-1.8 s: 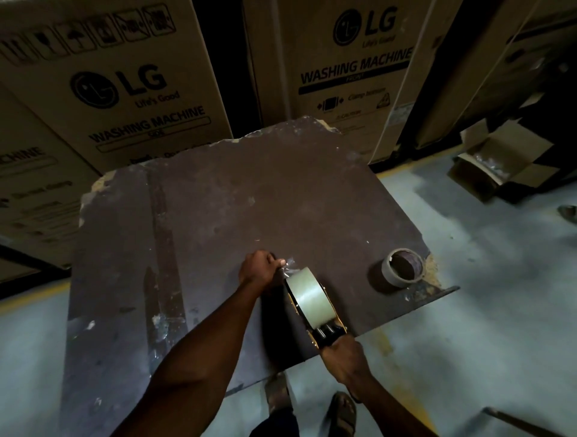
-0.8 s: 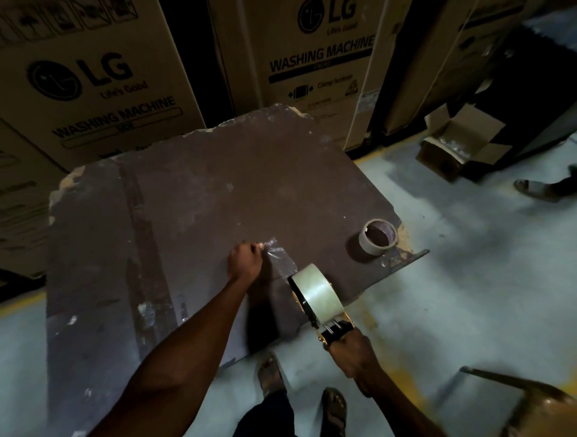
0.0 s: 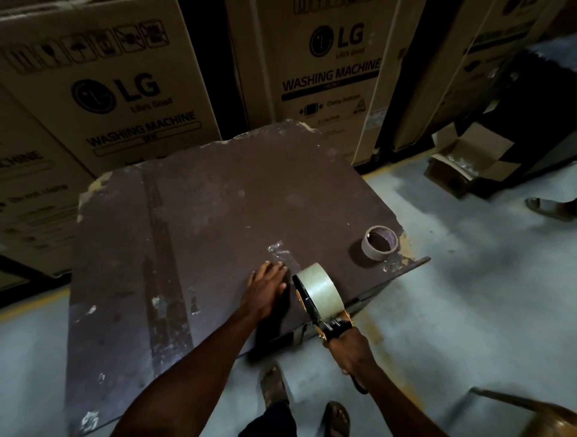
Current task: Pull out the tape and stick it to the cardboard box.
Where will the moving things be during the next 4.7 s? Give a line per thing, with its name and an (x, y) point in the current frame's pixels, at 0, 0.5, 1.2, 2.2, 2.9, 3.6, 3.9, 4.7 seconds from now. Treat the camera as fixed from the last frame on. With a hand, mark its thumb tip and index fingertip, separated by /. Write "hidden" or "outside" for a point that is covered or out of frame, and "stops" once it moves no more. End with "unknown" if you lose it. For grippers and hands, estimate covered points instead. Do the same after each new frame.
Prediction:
yellow and black tape dispenser with clear tape roll: (323, 304) (324, 306) (325, 307) (329, 317) (332, 321) (342, 337) (346, 345) (356, 352)
left hand: (284, 282)/(284, 267) (291, 292)/(293, 285) (295, 294)/(293, 288) (302, 314)/(297, 310) (305, 312)/(301, 304) (300, 315)/(305, 295) (308, 329)/(316, 299) (308, 323)/(321, 295)
right hand: (325, 341)/(330, 344) (322, 339)/(331, 339) (322, 341)/(331, 344) (332, 351)/(341, 348) (334, 361)/(341, 356) (343, 373)/(348, 370) (346, 384)/(349, 379) (358, 391)/(359, 383)

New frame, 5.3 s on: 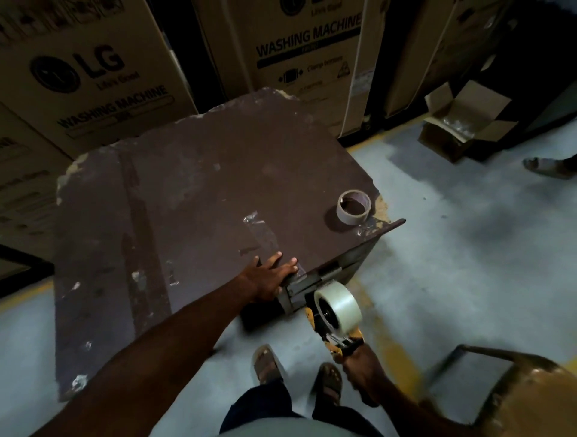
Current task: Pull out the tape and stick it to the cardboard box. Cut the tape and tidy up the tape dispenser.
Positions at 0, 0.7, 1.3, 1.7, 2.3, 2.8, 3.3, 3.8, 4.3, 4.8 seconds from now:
yellow and black tape dispenser with clear tape roll: (335, 317) (335, 291) (286, 204) (252, 162) (254, 127) (264, 118) (269, 111) (267, 119) (268, 125) (265, 125)
left hand: (278, 287)/(295, 264) (279, 282)/(295, 260) (236, 221)/(235, 195) (226, 187)/(211, 169) (226, 150)/(216, 139) (229, 143)/(216, 122) (223, 134)/(218, 129) (205, 118)/(195, 115) (217, 121)/(214, 116) (216, 126)/(217, 123)
right hand: (335, 353)/(336, 349) (326, 335)/(336, 338) (279, 240)/(292, 243) (247, 189)/(260, 193) (255, 150)/(267, 155) (266, 143)/(279, 146) (272, 140)/(286, 142) (281, 146)/(296, 147) (284, 151)/(297, 155) (278, 153)/(289, 154)

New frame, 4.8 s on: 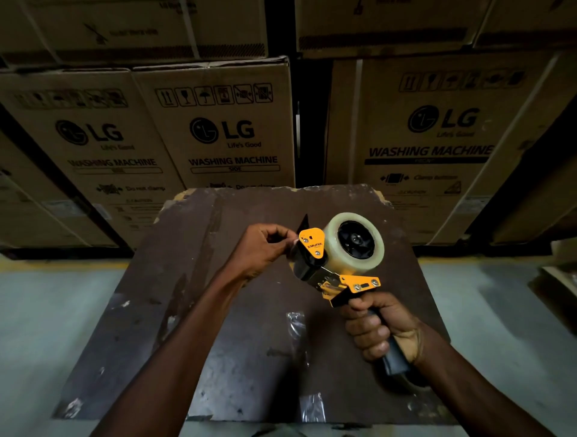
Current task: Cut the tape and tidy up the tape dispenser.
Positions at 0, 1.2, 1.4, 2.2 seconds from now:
yellow and black tape dispenser with clear tape roll: (343, 268) (312, 255) (302, 249) (294, 260)
left hand: (295, 242)/(298, 241) (255, 234)/(259, 233) (243, 242)/(244, 240) (225, 264)/(228, 262)
right hand: (344, 305)/(356, 313) (299, 277)/(311, 282) (291, 268)/(301, 273) (282, 279)/(283, 282)

